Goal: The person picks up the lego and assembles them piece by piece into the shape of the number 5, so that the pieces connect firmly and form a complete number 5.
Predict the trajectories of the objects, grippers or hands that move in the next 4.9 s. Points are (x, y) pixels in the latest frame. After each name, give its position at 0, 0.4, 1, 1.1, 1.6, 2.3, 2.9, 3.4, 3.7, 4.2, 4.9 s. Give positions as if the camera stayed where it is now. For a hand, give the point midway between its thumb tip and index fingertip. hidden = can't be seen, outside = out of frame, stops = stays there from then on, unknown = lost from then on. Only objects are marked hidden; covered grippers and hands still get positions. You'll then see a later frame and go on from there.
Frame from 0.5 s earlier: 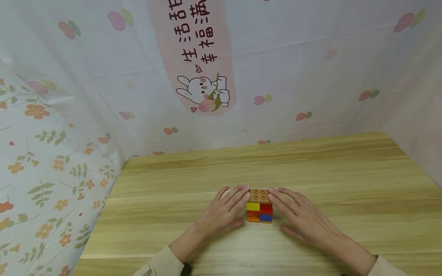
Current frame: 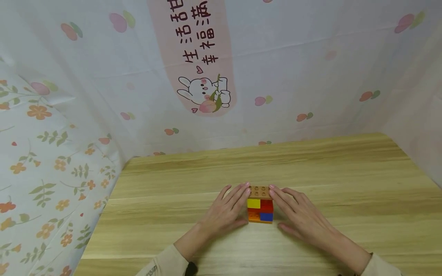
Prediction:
multicolored lego number 5: (260, 205) (261, 203) (261, 203) (261, 203) (261, 202) (261, 200) (260, 198) (261, 196) stops
left hand: (252, 208) (253, 207) (253, 206) (253, 206) (253, 204) (254, 201) (254, 199) (254, 197) unknown
right hand: (277, 210) (275, 207) (275, 206) (275, 206) (274, 205) (275, 202) (274, 199) (273, 197) (273, 197) stops

